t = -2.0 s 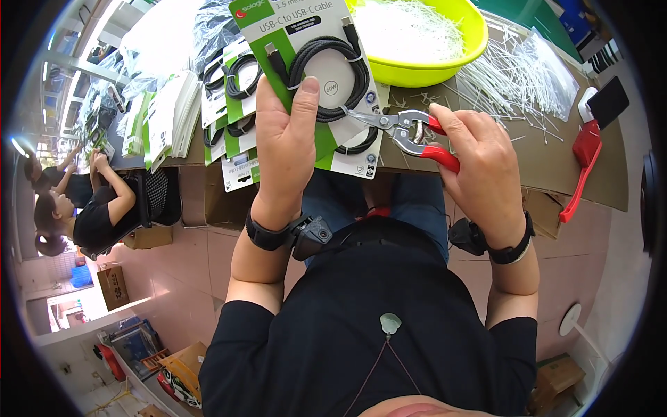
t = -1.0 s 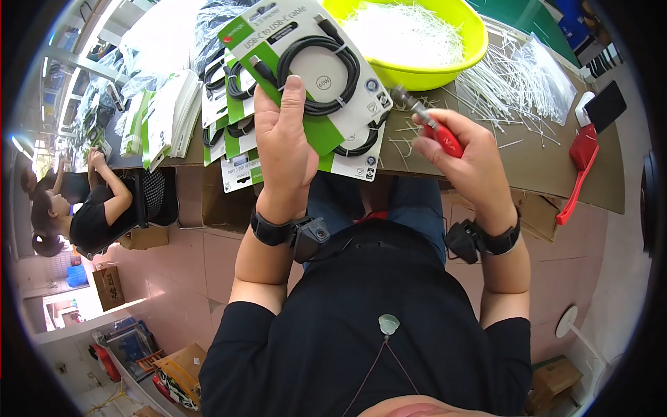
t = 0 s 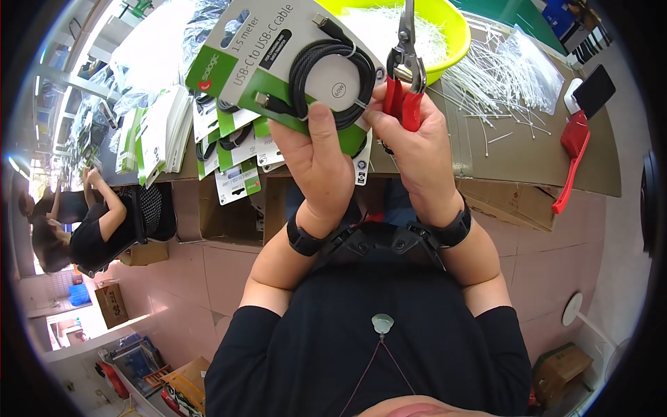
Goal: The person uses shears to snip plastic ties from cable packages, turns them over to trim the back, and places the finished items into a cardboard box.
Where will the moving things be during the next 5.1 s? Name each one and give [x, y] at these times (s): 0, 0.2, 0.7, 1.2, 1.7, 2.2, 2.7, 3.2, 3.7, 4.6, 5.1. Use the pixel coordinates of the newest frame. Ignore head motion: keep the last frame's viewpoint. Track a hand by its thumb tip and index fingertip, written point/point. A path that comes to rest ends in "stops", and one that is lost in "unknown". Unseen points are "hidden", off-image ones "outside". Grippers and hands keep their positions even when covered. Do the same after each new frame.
red-handled shears: [405, 69] [403, 71] [416, 75] [388, 70] [450, 112] stops
green and white cable package: [297, 71] [297, 67] [270, 64] [280, 69] [257, 100] [247, 84] [220, 93] [215, 89] [215, 87] [184, 84] [179, 142]
pile of cable packages: [231, 144] [231, 144] [231, 144] [231, 144] [231, 144] [231, 144] [204, 161] [207, 154] [219, 141] [198, 123] [145, 269]
left hand: [324, 111]/[301, 73] [306, 95]/[287, 68] [278, 96]/[254, 66] [315, 115]/[283, 82] [209, 110]/[218, 93] [216, 77]/[225, 71] [201, 144]/[201, 148] [201, 119]/[211, 124] [204, 117]/[216, 119] [194, 120]/[205, 101] [144, 290]/[142, 266]
right hand: [369, 112]/[373, 91] [364, 112]/[369, 93] [371, 103]/[384, 86] [360, 102]/[372, 81] [455, 120]/[463, 89] [418, 137]/[416, 83] [293, 138]/[258, 93] [277, 89]/[257, 55] [285, 86]/[269, 51] [282, 125]/[234, 117] [178, 270]/[151, 285]

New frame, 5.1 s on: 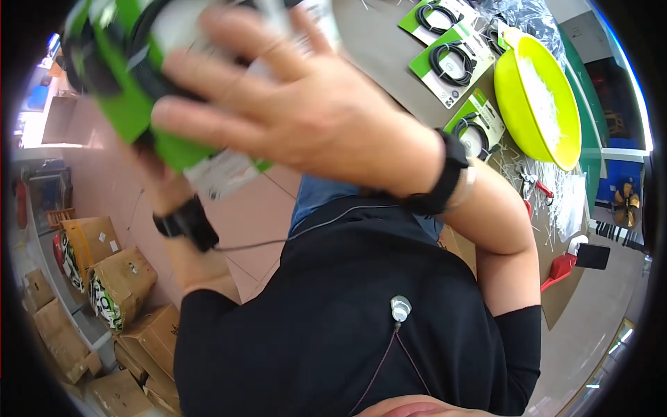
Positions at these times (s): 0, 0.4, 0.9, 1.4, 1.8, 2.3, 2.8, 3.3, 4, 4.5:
green and white cable package: outside [262, 19] hidden hidden hidden hidden hidden hidden hidden hidden
pile of cable packages: [177, 78] [231, 107] [262, 110] [281, 92] stops
green and white cable package: [438, 18] [438, 18] [438, 18] [438, 18] [439, 21] [444, 36] [403, 8] [377, 0] [437, 34] [428, 26]
green and white cable package: [474, 127] [474, 127] [474, 127] [474, 127] [476, 147] [482, 81] [495, 86] [377, 54] [418, 88] [422, 95]
green and white cable package: [451, 63] [451, 63] [451, 63] [451, 63] [451, 63] [451, 63] [451, 63] [451, 63] [418, 92] [414, 77]
green and white cable package: hidden hidden hidden hidden hidden hidden [492, 7] [492, 7] [476, 20] outside
left hand: [128, 113]/[152, 76] [202, 153]/[218, 140] [257, 115]/[271, 113] [264, 88]/[266, 87] [432, 21]/[408, 11] [421, 20]/[423, 25] [396, 18]/[414, 22] [371, 13]/[378, 5] [430, 29]/[428, 21] [426, 21]/[425, 13]
right hand: [243, 116]/[182, 108] [252, 162]/[221, 154] [276, 126]/[260, 118] [415, 157]/[418, 116] [473, 185]/[482, 157] [478, 123]/[500, 96] [471, 121]/[485, 100] [454, 62]/[462, 42] [462, 70]/[463, 57] [519, 39]/[518, 31]

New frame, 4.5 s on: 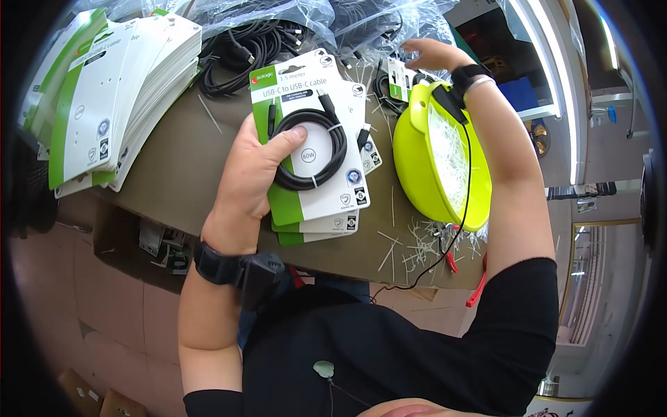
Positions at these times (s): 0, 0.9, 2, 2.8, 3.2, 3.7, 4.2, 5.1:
red-handled shears: [448, 248] [448, 248] [448, 248] [448, 248] [448, 248] [461, 242] [510, 262] [497, 256]
green and white cable package: [307, 141] [158, 285] hidden hidden hidden hidden hidden hidden
green and white cable package: [318, 224] [171, 317] hidden hidden hidden hidden hidden hidden
green and white cable package: [311, 238] [163, 339] hidden hidden hidden hidden hidden hidden
green and white cable package: [360, 141] [175, 386] hidden hidden hidden hidden hidden hidden
green and white cable package: [396, 81] [506, 129] hidden [422, 137] [422, 137] [416, 136] [459, 141] hidden
left hand: [302, 127]/[297, 103] [145, 330]/[143, 291] [169, 273]/[168, 281] [171, 311]/[170, 316] [450, 200]/[446, 163] [422, 147]/[404, 131] [477, 168]/[467, 141] unknown
right hand: [408, 64]/[404, 52] [524, 151]/[524, 142] [468, 253]/[474, 242] [439, 239]/[446, 220] [444, 241]/[465, 216] [453, 251]/[466, 226] [489, 269]/[505, 248] [479, 263]/[505, 243]

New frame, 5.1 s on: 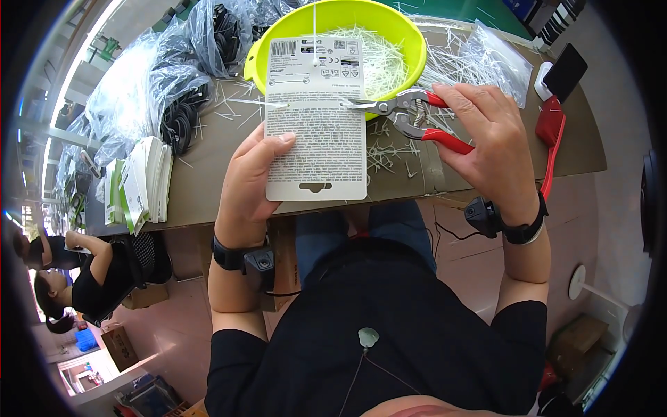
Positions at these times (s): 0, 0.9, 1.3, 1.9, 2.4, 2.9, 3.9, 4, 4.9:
red-handled shears: [411, 114] [411, 79] [428, 45] [437, 80] [417, 96] [398, 118] [439, 74] [429, 77] [337, 152]
green and white cable package: hidden [335, 120] [375, 124] [343, 129] [350, 130] [358, 131] [340, 120] [336, 112] [236, 94]
right hand: [447, 139]/[440, 88] [437, 104]/[434, 57] [405, 75]/[419, 44] [454, 106]/[457, 56] [452, 114]/[441, 77] [434, 127]/[421, 84] [398, 118]/[394, 87] [389, 116]/[391, 85] [370, 169]/[363, 130]

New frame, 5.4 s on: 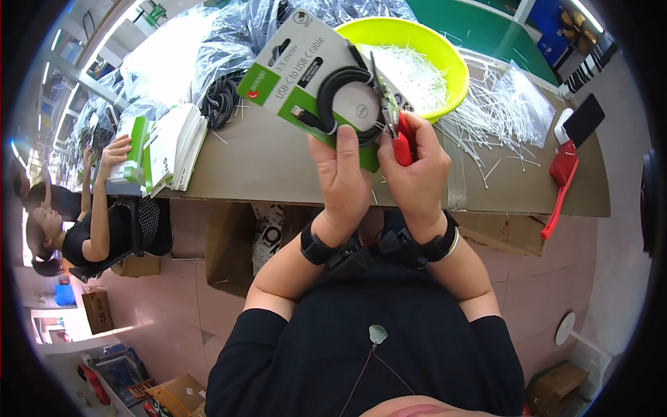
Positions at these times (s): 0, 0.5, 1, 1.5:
red-handled shears: [392, 117] [457, 66] [534, 161] [259, 90]
green and white cable package: [325, 92] [196, 216] hidden hidden
left hand: [342, 125]/[331, 97] [192, 230]/[184, 220] [238, 251]/[232, 254] [304, 231]/[305, 217]
right hand: [379, 137]/[397, 113] [436, 81]/[462, 61] [528, 163]/[544, 153] [261, 112]/[269, 74]

